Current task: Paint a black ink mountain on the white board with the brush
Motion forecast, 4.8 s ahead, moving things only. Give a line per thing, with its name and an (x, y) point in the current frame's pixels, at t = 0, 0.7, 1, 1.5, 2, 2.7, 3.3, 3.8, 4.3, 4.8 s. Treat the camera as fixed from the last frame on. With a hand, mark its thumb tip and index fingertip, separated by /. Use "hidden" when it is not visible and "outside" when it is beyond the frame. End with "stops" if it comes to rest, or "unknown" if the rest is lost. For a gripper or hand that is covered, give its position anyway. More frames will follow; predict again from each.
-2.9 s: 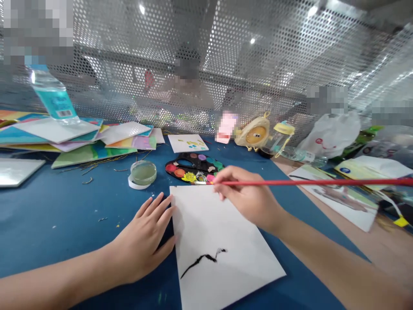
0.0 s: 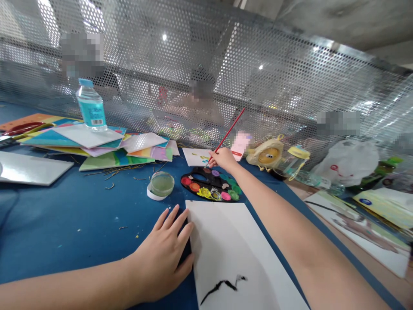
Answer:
red-handled paintbrush: (224, 139) (291, 151) (367, 273) outside outside (341, 296) (344, 287) (347, 279) (351, 280) (351, 269)
right hand: (206, 153)/(205, 154) (233, 160)/(232, 167) (295, 261)/(291, 278) (280, 299)/outside (277, 295)/(277, 307) (280, 298)/(272, 299) (282, 272)/(281, 292) (283, 267)/(284, 292) (287, 265)/(287, 290) (288, 263)/(289, 291)

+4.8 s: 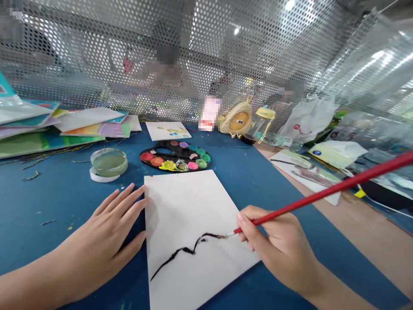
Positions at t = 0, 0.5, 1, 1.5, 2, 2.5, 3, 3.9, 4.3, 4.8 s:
red-handled paintbrush: (300, 203) (299, 204) (298, 203) (298, 196) (299, 180) (300, 189) (299, 176) (300, 173) (277, 157) (298, 156)
right hand: (241, 213)/(242, 240) (243, 210)/(245, 234) (243, 209)/(242, 233) (245, 206)/(247, 231) (243, 205)/(254, 236) (244, 203)/(249, 229) (245, 202)/(254, 229) (250, 199)/(268, 231) (246, 200)/(270, 224) (252, 196)/(267, 222)

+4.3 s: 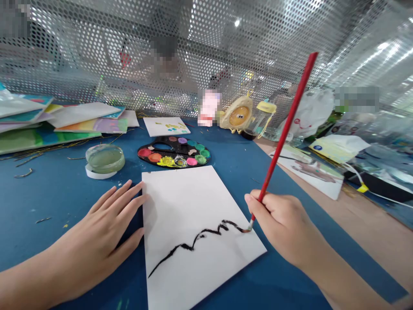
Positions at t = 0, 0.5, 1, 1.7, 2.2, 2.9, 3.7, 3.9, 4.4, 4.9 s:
red-handled paintbrush: (279, 150) (302, 149) (304, 149) (303, 142) (303, 143) (307, 143) (274, 91) (208, 86) (174, 93) (124, 81)
right hand: (246, 195)/(270, 219) (252, 192)/(268, 217) (252, 188)/(265, 215) (252, 188)/(269, 213) (252, 189)/(270, 213) (254, 190)/(271, 215) (188, 138)/(190, 145) (168, 116)/(171, 124) (154, 111)/(156, 110) (91, 115)/(95, 122)

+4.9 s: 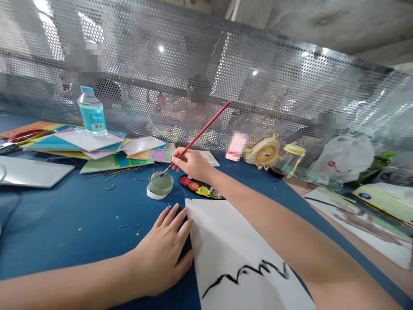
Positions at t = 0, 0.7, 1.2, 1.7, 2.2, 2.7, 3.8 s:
red-handled paintbrush: (194, 139) (191, 143) (223, 139) (219, 136) (216, 139) (218, 138) (211, 136)
right hand: (170, 158)/(170, 162) (165, 160)/(167, 162) (205, 151)/(205, 150) (201, 152)/(201, 151) stops

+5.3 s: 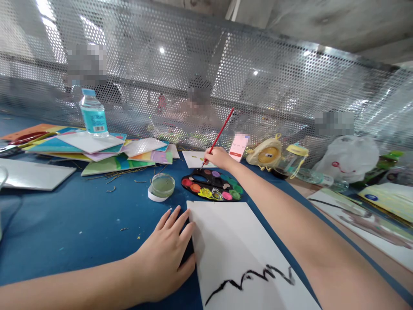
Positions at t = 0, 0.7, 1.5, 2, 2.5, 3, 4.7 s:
red-handled paintbrush: (217, 139) (237, 156) (239, 155) (241, 154) (239, 154) (244, 155) hidden
right hand: (201, 155)/(201, 153) (212, 163)/(210, 161) (216, 160)/(215, 160) stops

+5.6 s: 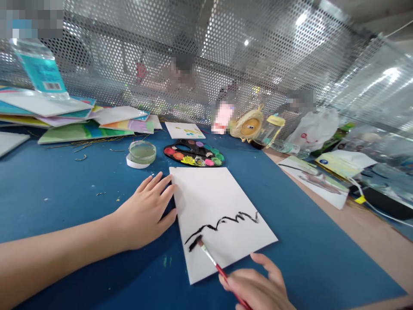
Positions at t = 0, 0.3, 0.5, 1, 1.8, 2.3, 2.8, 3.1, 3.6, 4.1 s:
red-handled paintbrush: hidden hidden (307, 191) (220, 105) (199, 106) (202, 104) (207, 102) (207, 105) (207, 106) (202, 106)

